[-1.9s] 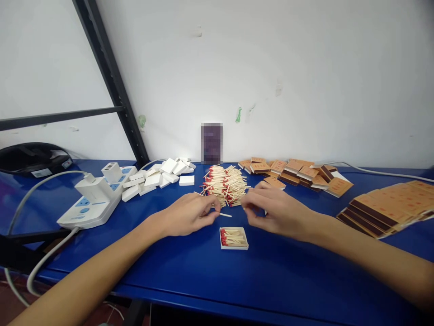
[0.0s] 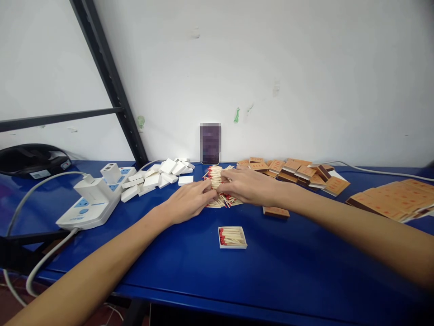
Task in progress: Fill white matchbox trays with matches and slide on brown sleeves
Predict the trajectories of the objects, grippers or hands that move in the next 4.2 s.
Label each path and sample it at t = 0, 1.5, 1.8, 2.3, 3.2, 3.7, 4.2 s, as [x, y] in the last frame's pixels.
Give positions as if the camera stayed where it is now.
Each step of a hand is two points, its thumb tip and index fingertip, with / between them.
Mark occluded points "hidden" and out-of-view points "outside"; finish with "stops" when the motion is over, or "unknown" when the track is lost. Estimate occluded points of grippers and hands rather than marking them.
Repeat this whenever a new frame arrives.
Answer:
red-tipped match: hidden [218, 216] [219, 217] [232, 226] hidden hidden hidden
left hand: [213, 198]/[214, 200] [213, 221]/[208, 217] [210, 222]/[211, 221] [221, 232]/[222, 231] [209, 212]/[206, 209] [207, 210]/[205, 212] [210, 210]/[210, 211]
right hand: [228, 189]/[222, 194] [237, 228]/[233, 230] [235, 232]/[234, 232] [237, 227]/[235, 229] [232, 208]/[233, 211] [229, 205]/[229, 209] [231, 211]/[232, 216]

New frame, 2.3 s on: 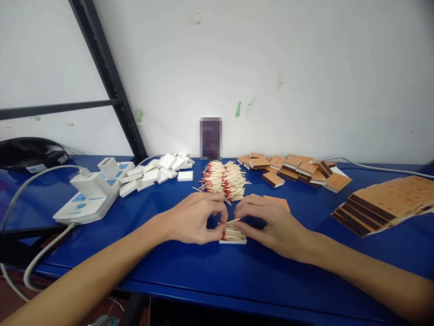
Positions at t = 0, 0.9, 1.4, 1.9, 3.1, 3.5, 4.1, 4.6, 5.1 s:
red-tipped match: hidden [227, 201] [227, 203] [226, 205] [227, 222] [227, 225] hidden hidden hidden
left hand: [221, 227]/[222, 226] [209, 207]/[205, 204] [206, 205]/[204, 207] [210, 206]/[209, 207] [211, 209]/[209, 210] [211, 208]/[207, 211] [225, 232]/[224, 234] [210, 207]/[207, 206] [207, 203]/[206, 204]
right hand: [237, 222]/[234, 224] [232, 203]/[233, 207] [228, 201]/[229, 205] [230, 206]/[232, 211] [238, 224]/[244, 229] [236, 223]/[244, 232] [242, 212]/[246, 219] [246, 213]/[242, 216] [252, 205]/[247, 206]

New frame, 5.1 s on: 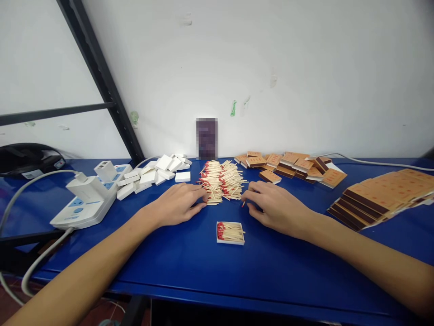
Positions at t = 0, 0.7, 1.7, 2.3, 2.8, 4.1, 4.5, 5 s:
left hand: [204, 204]/[204, 205] [206, 212]/[202, 216] [212, 214]/[209, 216] [218, 213]/[217, 214] [217, 243]/[221, 226] [224, 235]/[220, 221] [223, 242]/[228, 221] [223, 244]/[231, 227]
right hand: [249, 203]/[244, 205] [242, 206]/[245, 210] [237, 199]/[232, 200] [241, 229]/[242, 231] [234, 237]/[234, 242] [242, 217]/[237, 217] [244, 240]/[235, 225] [244, 245]/[238, 231]

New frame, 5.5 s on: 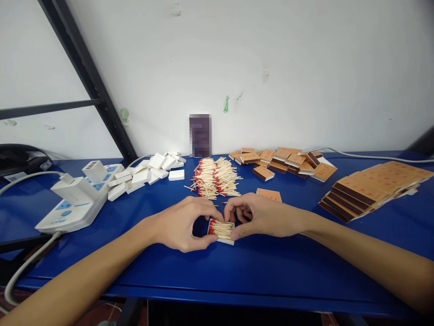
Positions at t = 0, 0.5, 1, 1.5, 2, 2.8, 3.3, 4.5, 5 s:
white matchbox tray: [222, 231] [223, 231] [226, 229] [230, 227] [229, 227] [230, 226] stops
left hand: [216, 240]/[225, 226] [219, 238]/[224, 228] [221, 236]/[226, 224] [225, 236]/[227, 223] [224, 236]/[225, 224] [224, 235]/[231, 223] [223, 235]/[235, 230] [224, 237]/[227, 227] [224, 236]/[228, 216]
right hand: [232, 241]/[230, 227] [228, 227]/[230, 223] [230, 234]/[233, 224] [224, 232]/[232, 221] [227, 221]/[230, 222] [234, 230]/[232, 223] [236, 228]/[233, 222] [231, 220]/[233, 223] [261, 204]/[258, 197]

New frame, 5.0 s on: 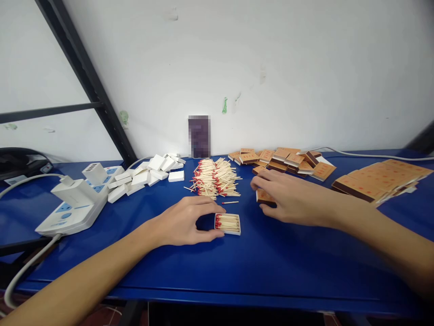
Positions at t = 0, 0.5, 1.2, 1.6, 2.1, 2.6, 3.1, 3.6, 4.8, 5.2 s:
brown matchbox sleeve: [266, 197] [251, 223] [251, 221] [250, 221] [247, 222] [235, 223] [237, 229] [240, 224] [327, 208] [328, 199]
left hand: [223, 236]/[227, 216] [219, 233]/[229, 217] [220, 234]/[230, 219] [220, 235]/[230, 222] [221, 233]/[229, 221] [225, 239]/[231, 205] [227, 239]/[217, 230] [227, 239]/[218, 229] [221, 223]/[212, 228] [220, 222]/[212, 227]
right hand: [260, 204]/[257, 197] [258, 237]/[251, 222] [252, 235]/[248, 220] [252, 234]/[247, 220] [245, 236]/[247, 222] [236, 236]/[223, 224] [237, 241]/[225, 232] [238, 231]/[229, 221] [329, 211]/[338, 223] [330, 203]/[337, 213]

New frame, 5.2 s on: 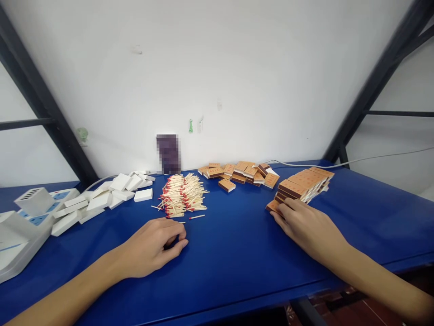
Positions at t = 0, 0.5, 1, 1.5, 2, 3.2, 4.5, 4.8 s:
white matchbox tray: [143, 195] [143, 195] [145, 203] [140, 198] [187, 262] stops
brown matchbox sleeve: [227, 186] [227, 186] [227, 200] [233, 202] stops
red-tipped match: hidden hidden hidden hidden hidden [175, 226] [187, 254] [186, 258]
red-tipped match: hidden hidden hidden hidden hidden [202, 215] [205, 220] [190, 239]
left hand: [185, 241]/[178, 248] [144, 196]/[143, 195] [148, 206]/[148, 201] [148, 197]/[153, 190] [172, 240]/[174, 234] [171, 229]/[168, 232] [188, 267]/[187, 255] [180, 227]/[174, 239]
right hand: [274, 209]/[281, 217] [242, 189]/[239, 185] [228, 206]/[227, 204] [198, 215]/[199, 218] [182, 224]/[184, 225] [197, 259]/[196, 262] [210, 216]/[211, 221] [198, 237]/[198, 242]

